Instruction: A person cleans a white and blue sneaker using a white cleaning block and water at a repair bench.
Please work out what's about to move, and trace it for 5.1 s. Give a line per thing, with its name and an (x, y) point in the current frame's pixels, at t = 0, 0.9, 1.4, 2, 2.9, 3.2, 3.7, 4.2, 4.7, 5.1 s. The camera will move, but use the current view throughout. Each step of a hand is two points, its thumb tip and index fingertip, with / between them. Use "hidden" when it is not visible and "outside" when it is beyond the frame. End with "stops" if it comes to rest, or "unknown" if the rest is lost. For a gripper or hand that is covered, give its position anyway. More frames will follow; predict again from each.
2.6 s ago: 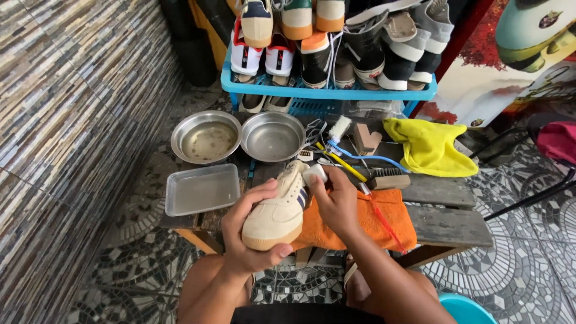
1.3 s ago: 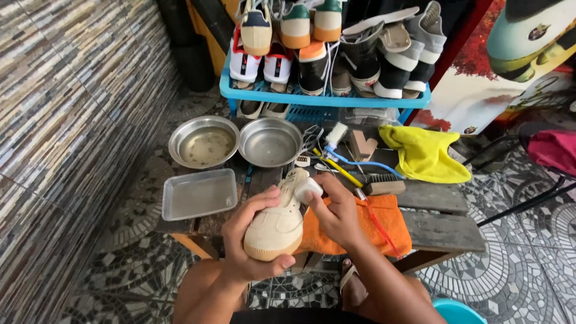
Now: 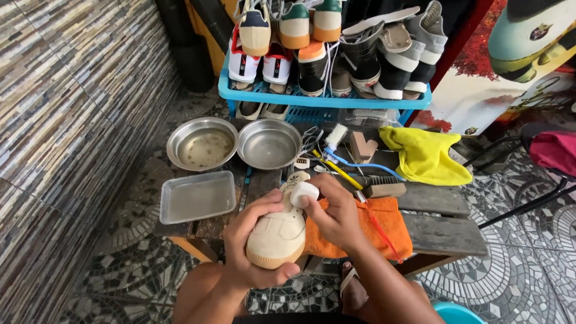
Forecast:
white cleaning block: (304, 194) (320, 178) (306, 194) (304, 206) (317, 190) (310, 206) (323, 199) (304, 223) (303, 231) (312, 230)
right hand: (303, 197)/(302, 194) (321, 181)/(321, 175) (309, 200)/(301, 181) (304, 208)/(302, 195) (310, 192)/(313, 187) (306, 211)/(308, 203) (322, 204)/(321, 196) (304, 231)/(301, 218) (308, 236)/(301, 223) (313, 237)/(307, 222)

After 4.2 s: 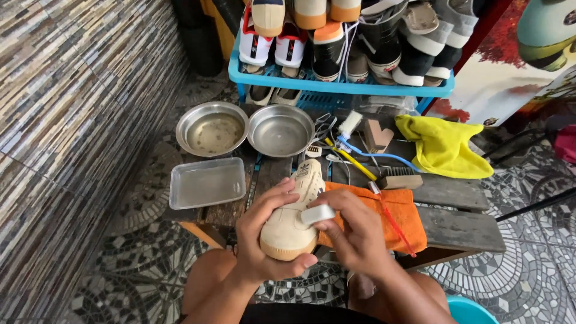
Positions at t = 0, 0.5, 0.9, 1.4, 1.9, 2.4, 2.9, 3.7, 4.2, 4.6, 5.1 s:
cream sneaker with navy stripes: (292, 216) (296, 217) (297, 218) (301, 223) (299, 218) (298, 218) (297, 216) (294, 212) (286, 201) (284, 199) (302, 217)
white cleaning block: (318, 214) (317, 223) (326, 222) (330, 230) (334, 214) (332, 217) (327, 211) (336, 202) (323, 196) (319, 187) (333, 196)
left hand: (313, 259)/(297, 198) (319, 259)/(303, 198) (321, 261)/(306, 200) (326, 272)/(311, 206) (322, 262)/(306, 201) (320, 262)/(304, 200) (319, 260)/(302, 199) (312, 251)/(296, 193) (298, 231)/(281, 185) (293, 231)/(274, 186) (313, 265)/(307, 193)
right hand: (318, 222)/(314, 209) (322, 229)/(315, 214) (328, 229)/(321, 214) (335, 237)/(322, 220) (332, 220)/(332, 205) (327, 222)/(328, 208) (323, 217)/(324, 202) (331, 205)/(332, 200) (322, 194)/(318, 193) (319, 187)/(310, 183) (331, 197)/(327, 195)

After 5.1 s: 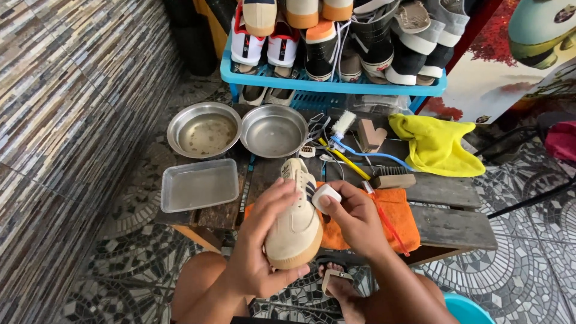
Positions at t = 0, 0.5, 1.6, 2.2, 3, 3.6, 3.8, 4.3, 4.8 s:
white cleaning block: (326, 197) (323, 226) (326, 205) (319, 204) (320, 212) (308, 233) (324, 216) (348, 194) (319, 202)
left hand: (305, 268)/(299, 196) (307, 258)/(302, 202) (296, 272)/(304, 206) (296, 267)/(301, 209) (298, 266)/(302, 209) (307, 268)/(307, 211) (301, 269)/(302, 211) (293, 256)/(292, 202) (291, 254)/(287, 199)
right hand: (324, 198)/(320, 196) (316, 230)/(316, 223) (333, 207)/(322, 189) (320, 206)/(315, 193) (314, 214)/(315, 200) (301, 239)/(306, 218) (319, 221)/(324, 205) (348, 201)/(354, 184) (319, 205)/(314, 189)

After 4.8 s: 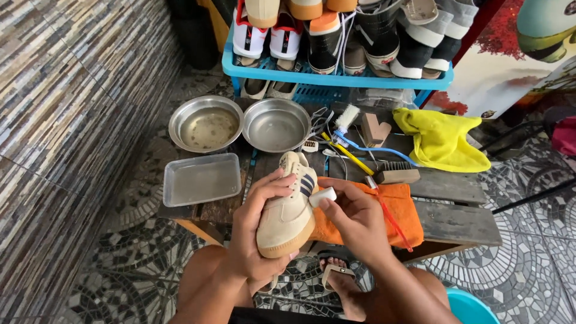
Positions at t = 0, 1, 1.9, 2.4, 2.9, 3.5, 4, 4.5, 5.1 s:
white cleaning block: (322, 197) (322, 210) (320, 208) (331, 194) (316, 205) (305, 241) (303, 239) (308, 225) (343, 188)
left hand: (294, 249)/(290, 194) (297, 248)/(292, 195) (289, 248)/(288, 197) (285, 249)/(286, 196) (281, 249)/(285, 195) (292, 255)/(291, 199) (295, 254)/(290, 199) (291, 257)/(293, 202) (285, 259)/(291, 198)
right hand: (322, 200)/(317, 184) (317, 216)/(322, 197) (318, 214)/(322, 198) (334, 194)/(326, 187) (314, 206)/(312, 199) (300, 248)/(299, 232) (297, 241)/(295, 229) (302, 228)/(301, 217) (344, 187)/(340, 188)

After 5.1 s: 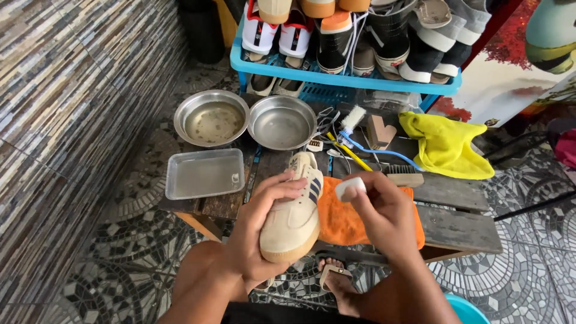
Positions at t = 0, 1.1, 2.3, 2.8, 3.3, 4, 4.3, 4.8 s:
white cleaning block: (350, 188) (312, 210) (344, 170) (326, 172) (326, 173) (325, 184) (319, 190) (313, 191)
left hand: (291, 257)/(299, 196) (290, 256)/(300, 190) (298, 264)/(297, 181) (301, 267)/(301, 186) (298, 268)/(301, 185) stops
right hand: (351, 187)/(347, 189) (317, 213)/(310, 202) (345, 172)/(346, 172) (320, 174)/(320, 175) (323, 174)/(320, 173) (322, 187)/(322, 185) (312, 196)/(316, 193) (305, 201)/(306, 190)

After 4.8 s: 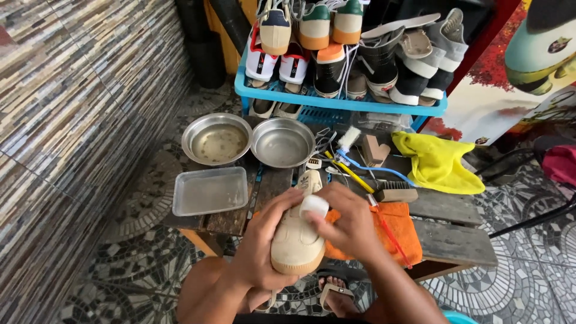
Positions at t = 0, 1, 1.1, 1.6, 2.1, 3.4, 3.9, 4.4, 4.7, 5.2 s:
white cleaning block: (314, 206) (323, 201) (325, 194) (319, 205) (317, 223) (341, 185) (324, 197) (319, 206) (324, 192) (333, 182)
right hand: (307, 215)/(308, 205) (320, 206)/(321, 202) (320, 198)/(323, 196) (313, 210)/(313, 203) (309, 230)/(314, 219) (339, 189)/(340, 178) (322, 201)/(321, 192) (319, 212)/(314, 202) (323, 196)/(324, 187) (332, 184)/(335, 176)

